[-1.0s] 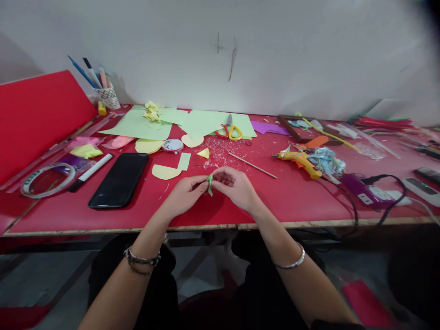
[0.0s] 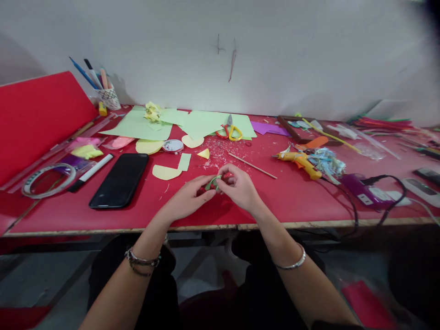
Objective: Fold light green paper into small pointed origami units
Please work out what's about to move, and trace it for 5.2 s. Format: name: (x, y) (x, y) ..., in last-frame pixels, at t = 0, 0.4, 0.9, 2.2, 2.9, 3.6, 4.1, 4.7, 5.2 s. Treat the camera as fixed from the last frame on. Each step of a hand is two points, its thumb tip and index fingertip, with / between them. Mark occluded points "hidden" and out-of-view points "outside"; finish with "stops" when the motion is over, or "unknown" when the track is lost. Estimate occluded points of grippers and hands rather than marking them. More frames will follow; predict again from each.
folded light green paper unit: (212, 184) (215, 182) (213, 180) (212, 182) (213, 181) (210, 178) (212, 177) (213, 177) (197, 173)
left hand: (216, 189)/(221, 180) (218, 189)/(219, 178) (213, 184)/(213, 192) (210, 178)/(215, 186) (211, 177)/(219, 178) (212, 182)/(218, 176) (212, 180)/(215, 171) (210, 176)/(215, 178) (199, 173)/(202, 169)
right hand: (216, 180)/(219, 179) (218, 180)/(220, 179) (217, 179)/(213, 175) (217, 179)/(215, 173) (218, 178)/(215, 173) (219, 177)/(216, 173) (222, 175)/(220, 172) (220, 175)/(221, 174) (236, 170)/(233, 166)

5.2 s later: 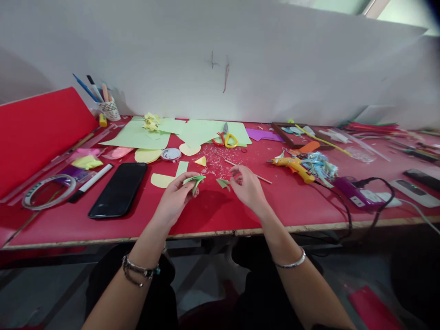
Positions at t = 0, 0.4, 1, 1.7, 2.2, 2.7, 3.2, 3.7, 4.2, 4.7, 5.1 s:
folded light green paper unit: (195, 181) (202, 183) (209, 187) (211, 190) (207, 190) (203, 185) (206, 192) (205, 190) (205, 189) stops
folded light green paper unit: (223, 183) hidden hidden hidden hidden hidden hidden (212, 181) (218, 179) hidden hidden
left hand: (197, 181)/(199, 177) (206, 183)/(205, 178) (211, 189)/(214, 186) (211, 191)/(216, 193) (209, 191)/(215, 190) (202, 182)/(206, 183) (201, 189)/(212, 186) (201, 190)/(201, 176) (201, 190)/(205, 182) (205, 182)/(206, 172) (207, 188)/(208, 178)
right hand: (232, 177)/(229, 173) (211, 183)/(212, 179) (217, 184)/(212, 176) (214, 185)/(210, 179) (214, 186)/(211, 187) (211, 187)/(209, 191) (210, 190)/(211, 189) (225, 186)/(209, 176) (223, 179)/(214, 178) (214, 182)/(208, 180) (218, 180)/(217, 176)

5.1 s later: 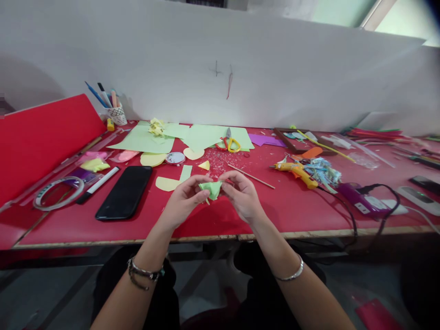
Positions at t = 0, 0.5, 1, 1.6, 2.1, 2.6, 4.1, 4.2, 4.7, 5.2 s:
folded light green paper unit: (210, 190) (213, 189) (207, 189) (207, 195) (209, 195) (209, 192) (209, 199) (209, 200) (211, 202) (211, 203)
folded light green paper unit: hidden hidden hidden hidden (222, 190) (218, 194) (217, 202) (218, 203) (216, 206) (215, 207)
left hand: (212, 191)/(212, 182) (216, 197)/(212, 187) (204, 187)/(208, 175) (208, 188)/(207, 177) (206, 187)/(207, 176) (206, 192)/(210, 185) (205, 196)/(211, 195) (206, 196)/(213, 195) stops
right hand: (222, 184)/(222, 180) (217, 188)/(218, 186) (217, 187)/(220, 180) (217, 194)/(210, 192) (226, 189)/(227, 193) (223, 193)/(220, 195) (221, 199)/(215, 202) (223, 198)/(217, 202) (218, 203)/(214, 206) (218, 205)/(214, 205)

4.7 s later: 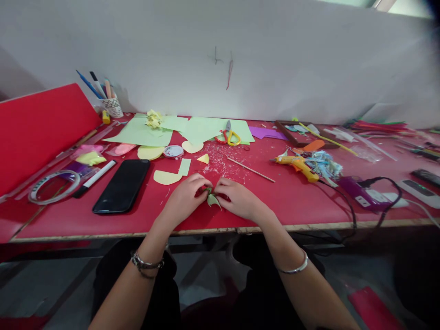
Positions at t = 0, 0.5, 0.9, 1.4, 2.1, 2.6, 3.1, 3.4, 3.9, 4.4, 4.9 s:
folded light green paper unit: (215, 200) (214, 201) (213, 200) (213, 201) hidden hidden hidden hidden (214, 184) (217, 181) (218, 187)
left hand: (206, 190)/(212, 189) (207, 191)/(213, 191) (206, 193)/(216, 187) (206, 197)/(214, 187) (210, 203)/(208, 198) (205, 196)/(205, 194) (205, 199)/(213, 187) (207, 201)/(209, 201) (202, 190)/(203, 191) (206, 191)/(208, 189) (206, 191)/(207, 189)
right hand: (217, 197)/(213, 200) (216, 199)/(213, 199) (216, 199)/(215, 200) (214, 199)/(213, 195) (216, 199)/(212, 195) (218, 197)/(213, 194) (218, 195)/(218, 196) (219, 194)/(218, 194) (218, 188)/(218, 189) (224, 182)/(223, 184) (223, 189)/(225, 194)

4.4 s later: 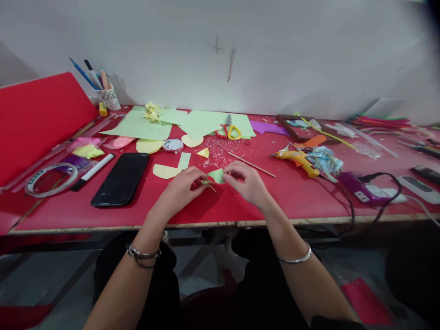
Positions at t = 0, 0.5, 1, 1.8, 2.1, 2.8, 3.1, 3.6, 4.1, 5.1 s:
folded light green paper unit: (217, 175) (218, 181) (214, 183) (215, 185) (214, 189) hidden hidden hidden (216, 178) (218, 185)
left hand: (206, 185)/(208, 183) (205, 184)/(207, 183) (207, 187)/(209, 184) (209, 190)/(211, 183) (206, 192)/(207, 186) (210, 194)/(208, 187) (211, 188)/(207, 178) (211, 185)/(207, 177) (210, 185)/(206, 187) (205, 188)/(201, 190)
right hand: (224, 176)/(223, 178) (223, 183)/(224, 188) (217, 186)/(215, 188) (218, 189)/(215, 191) (219, 188)/(214, 190) (220, 189)/(214, 189) (221, 184)/(216, 185) (220, 183)/(218, 184) (220, 184)/(216, 185) (223, 189)/(222, 192)

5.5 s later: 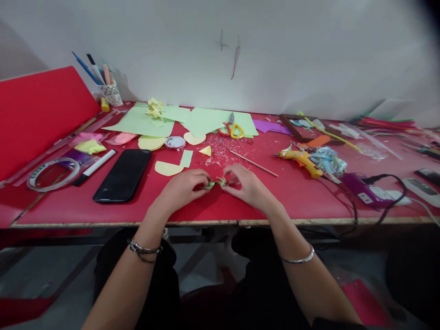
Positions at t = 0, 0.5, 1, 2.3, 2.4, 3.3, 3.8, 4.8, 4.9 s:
left hand: (208, 189)/(206, 191) (210, 190)/(211, 191) (209, 190)/(210, 190) (211, 190)/(211, 190) (211, 191)/(211, 190) (216, 191)/(210, 188) (209, 186)/(207, 186) (208, 188)/(215, 176) (208, 188)/(215, 177)
right hand: (224, 187)/(223, 177) (222, 187)/(218, 185) (221, 189)/(216, 184) (218, 191)/(213, 184) (220, 191)/(213, 184) (216, 193)/(210, 180) (219, 186)/(215, 175) (228, 190)/(225, 185) (227, 193)/(222, 184)

